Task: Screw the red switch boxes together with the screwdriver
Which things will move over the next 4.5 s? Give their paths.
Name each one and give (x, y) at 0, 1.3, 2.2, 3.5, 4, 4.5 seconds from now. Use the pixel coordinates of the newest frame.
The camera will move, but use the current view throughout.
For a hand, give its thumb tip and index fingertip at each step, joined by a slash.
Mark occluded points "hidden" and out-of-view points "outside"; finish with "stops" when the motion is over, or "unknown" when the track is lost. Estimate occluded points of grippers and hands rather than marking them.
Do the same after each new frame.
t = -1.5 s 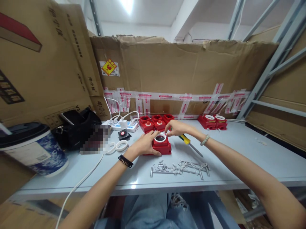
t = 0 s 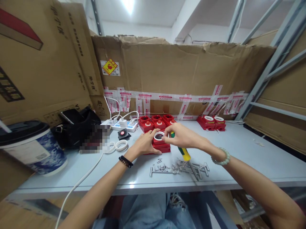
green and yellow screwdriver: (186, 156) (196, 165) (193, 158) (184, 129) (183, 129) (174, 129)
white plastic ring: (159, 136) (167, 134) (166, 132) (163, 130) (162, 132) (158, 136)
black socket insert: (159, 136) (167, 134) (166, 132) (163, 131) (162, 132) (158, 136)
left hand: (162, 153)/(160, 130) (154, 158)/(151, 158) (157, 147)/(162, 141) (163, 147)/(165, 129) (166, 149)/(165, 128) (165, 152)/(163, 134)
right hand: (165, 139)/(168, 143) (178, 162)/(179, 159) (173, 146)/(175, 145) (187, 111)/(188, 117) (185, 112)/(185, 117) (169, 117)/(173, 118)

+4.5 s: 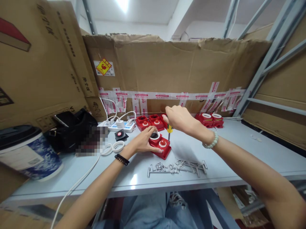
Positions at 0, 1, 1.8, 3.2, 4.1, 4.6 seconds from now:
right hand: (164, 116)/(168, 117) (169, 122)/(167, 121) (168, 120)/(172, 117) (171, 120)/(165, 110) (169, 122)/(168, 119) (169, 123)/(167, 113)

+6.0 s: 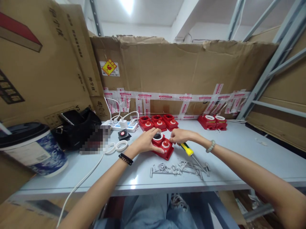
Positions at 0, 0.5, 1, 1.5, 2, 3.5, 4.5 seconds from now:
green and yellow screwdriver: (189, 151) (189, 177) (178, 135) (175, 130) (172, 133) stops
right hand: (172, 141)/(175, 145) (168, 168)/(170, 169) (172, 113)/(176, 122) (173, 111)/(176, 120) (164, 118)/(173, 123) (169, 125)/(167, 118) (172, 125)/(169, 122)

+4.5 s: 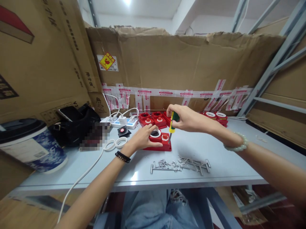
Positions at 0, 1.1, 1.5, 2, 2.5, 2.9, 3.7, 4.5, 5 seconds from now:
green and yellow screwdriver: (173, 127) (174, 125) (190, 152) (191, 163) (189, 153) (191, 180) (191, 157) (191, 145) (197, 141)
red switch box cover: (160, 139) (160, 139) (159, 139) (158, 138) (159, 138) (160, 138) (159, 138) (161, 124) (170, 119)
white plastic ring: (155, 134) (155, 133) (155, 134) (155, 133) (154, 132) (154, 133) (154, 132) (161, 119) (170, 113)
left hand: (162, 145)/(159, 132) (162, 145)/(158, 132) (161, 145)/(158, 131) (161, 144)/(158, 131) (161, 144)/(158, 131) (161, 144)/(158, 132) (161, 144)/(158, 132) (152, 133)/(152, 120) (158, 141)/(157, 133)
right hand: (173, 121)/(169, 118) (174, 113)/(172, 109) (166, 139)/(175, 144) (167, 153)/(168, 153) (165, 143)/(166, 132) (165, 170)/(161, 168) (166, 148)/(166, 131) (172, 134)/(171, 127) (179, 127)/(179, 125)

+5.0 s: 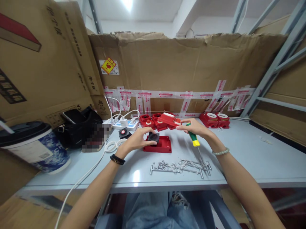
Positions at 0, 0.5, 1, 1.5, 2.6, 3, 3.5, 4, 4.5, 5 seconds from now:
green and yellow screwdriver: (196, 142) (196, 143) (196, 144) (196, 144) (194, 146) (200, 144) (188, 140) (181, 126) (181, 129) (180, 130)
red switch box cover: (169, 121) (169, 121) (168, 122) (168, 123) (165, 125) (177, 128) (165, 115) (166, 114) (165, 118) (165, 120)
white plastic ring: (169, 115) (169, 115) (168, 117) (167, 118) (157, 125) (168, 124) (159, 112) (159, 116) (161, 120) (159, 123)
black socket insert: (153, 137) (127, 133) (127, 133) (126, 134) stops
left hand: (157, 143)/(156, 135) (130, 130)/(126, 130) (129, 132)/(127, 131) (129, 125)/(129, 126) (160, 130)/(160, 118) (167, 133)/(173, 120) (157, 120)/(155, 104) (160, 123)/(155, 110) (163, 127)/(158, 115) (163, 128)/(156, 116)
right hand: (177, 128)/(178, 127) (177, 130)/(178, 127) (176, 130)/(177, 127) (176, 131)/(177, 128) (174, 125)/(174, 119) (175, 116)/(180, 126) (166, 115)/(169, 126) (170, 125)/(173, 128) (170, 128)/(174, 132) (169, 129)/(172, 134)

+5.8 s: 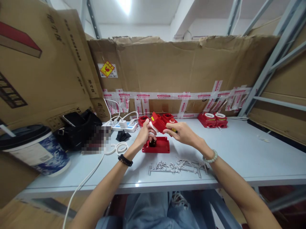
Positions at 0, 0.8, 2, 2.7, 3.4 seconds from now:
green and yellow screwdriver: (175, 131) (175, 131) (178, 128) (186, 141) (199, 162)
red switch box cover: (159, 123) (159, 123) (164, 120) (160, 125) (157, 140)
white plastic ring: (153, 127) (153, 127) (123, 139) (109, 149) (109, 149)
left hand: (149, 119)/(155, 128) (149, 121)/(155, 126) (129, 143)/(130, 136) (157, 129)/(160, 114) (148, 134)/(147, 133)
right hand: (164, 131)/(169, 134) (164, 131)/(168, 135) (167, 127)/(173, 131) (166, 131)/(169, 137) (162, 151)/(163, 135)

